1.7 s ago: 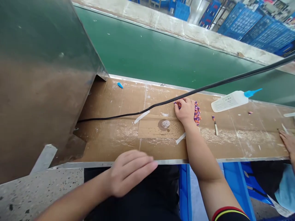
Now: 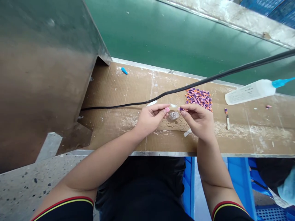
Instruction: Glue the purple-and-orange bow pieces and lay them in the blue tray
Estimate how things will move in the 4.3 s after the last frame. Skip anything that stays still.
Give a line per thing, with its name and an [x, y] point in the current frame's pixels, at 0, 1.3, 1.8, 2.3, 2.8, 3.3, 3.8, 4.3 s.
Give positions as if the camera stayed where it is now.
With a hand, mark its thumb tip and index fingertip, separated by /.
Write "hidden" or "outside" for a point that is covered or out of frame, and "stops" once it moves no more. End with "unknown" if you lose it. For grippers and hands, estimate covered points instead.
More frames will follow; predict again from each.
purple-and-orange bow piece: [181, 109] [180, 119] [175, 119] [175, 119] [177, 120] [182, 119] stops
small pink plastic piece: [167, 109] [174, 115] [174, 116] [174, 117] [177, 118] [181, 117] [181, 118] [180, 120]
left hand: [170, 110]/[171, 106] [177, 116]/[172, 114] [177, 117]/[172, 117] [176, 118]/[173, 119] [174, 120]/[177, 121] [174, 124]/[185, 115] [174, 126]/[184, 117] [179, 124]/[182, 113]
right hand: [181, 112]/[179, 109] [181, 122]/[179, 117] [176, 122]/[174, 119] [176, 122]/[174, 120] [177, 123]/[176, 122] [181, 122]/[182, 122] stops

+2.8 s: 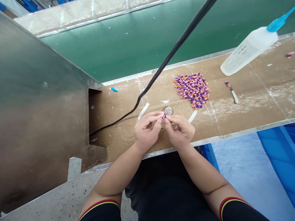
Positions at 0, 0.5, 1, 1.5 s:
left hand: [161, 118]/[164, 117] [163, 121]/[166, 110] [163, 123]/[167, 112] [165, 119]/[165, 108]

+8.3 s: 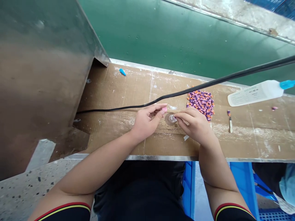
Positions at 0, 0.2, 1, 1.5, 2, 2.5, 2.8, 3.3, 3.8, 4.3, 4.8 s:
purple-and-orange bow piece: [174, 117] [174, 118] [180, 129] [179, 125] [174, 124] [174, 123] [175, 124] [177, 125] [184, 127] [181, 142] [252, 160]
small pink plastic piece: [165, 109] [165, 111] [172, 123] [175, 122] [172, 121] [173, 122] [174, 123] [177, 124] [184, 126] [180, 143] [250, 157]
left hand: [166, 110]/[168, 106] [167, 111]/[171, 108] [172, 123]/[175, 122] [175, 121]/[172, 120] [172, 120]/[170, 119] [174, 123]/[173, 122] [175, 124]/[174, 123] [177, 127]/[178, 125] [171, 120]/[174, 116] [171, 120]/[172, 117] [173, 119]/[172, 116]
right hand: [176, 118]/[172, 118] [176, 118]/[173, 118] [183, 130]/[179, 127] [178, 127]/[178, 123] [173, 126]/[171, 122] [173, 125]/[172, 123] [173, 126]/[172, 124] [176, 127]/[174, 124] [185, 130]/[182, 127] [190, 141]/[182, 137] [241, 157]/[241, 154]

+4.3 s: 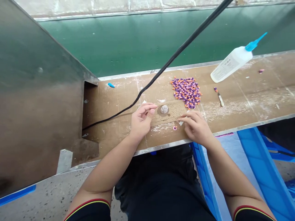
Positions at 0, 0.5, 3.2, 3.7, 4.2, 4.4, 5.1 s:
purple-and-orange bow piece: [175, 128] [243, 123] hidden hidden hidden hidden hidden
small pink plastic piece: [175, 129] [241, 122] hidden hidden hidden hidden hidden
purple-and-orange bow piece: hidden hidden [173, 98] [164, 109] [163, 109] [167, 102] [164, 111]
small pink plastic piece: hidden hidden hidden hidden hidden [155, 119] [158, 110]
right hand: [183, 124]/[175, 123] [234, 124]/[234, 122] [172, 97]/[171, 98] [166, 107]/[163, 110] [165, 107]/[163, 109] [169, 102]/[166, 104] [164, 114]/[162, 111]

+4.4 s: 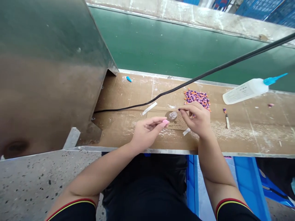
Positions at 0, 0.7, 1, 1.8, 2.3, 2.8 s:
purple-and-orange bow piece: [179, 110] [175, 117] stops
small pink plastic piece: [165, 123] [170, 115] [171, 116] stops
left hand: [167, 124]/[167, 120] [172, 115]/[170, 114] [172, 116]/[169, 115] [172, 117]/[170, 116] [172, 120]/[173, 117] [172, 120]/[173, 117]
right hand: [181, 110]/[178, 111] [175, 120]/[174, 117] [173, 120]/[172, 117] stops

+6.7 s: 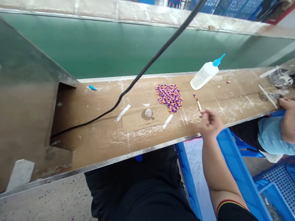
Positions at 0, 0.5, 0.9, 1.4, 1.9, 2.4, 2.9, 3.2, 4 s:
purple-and-orange bow piece: hidden hidden hidden [147, 111] [147, 112] [146, 113] [142, 118] stops
right hand: [205, 114]/[203, 110] [157, 99]/[156, 101] [152, 101]/[149, 99] [148, 111]/[147, 112] [147, 110]/[147, 113] [147, 111]/[146, 111] [145, 118]/[143, 118] [144, 118]/[143, 119] [141, 119]/[140, 118]

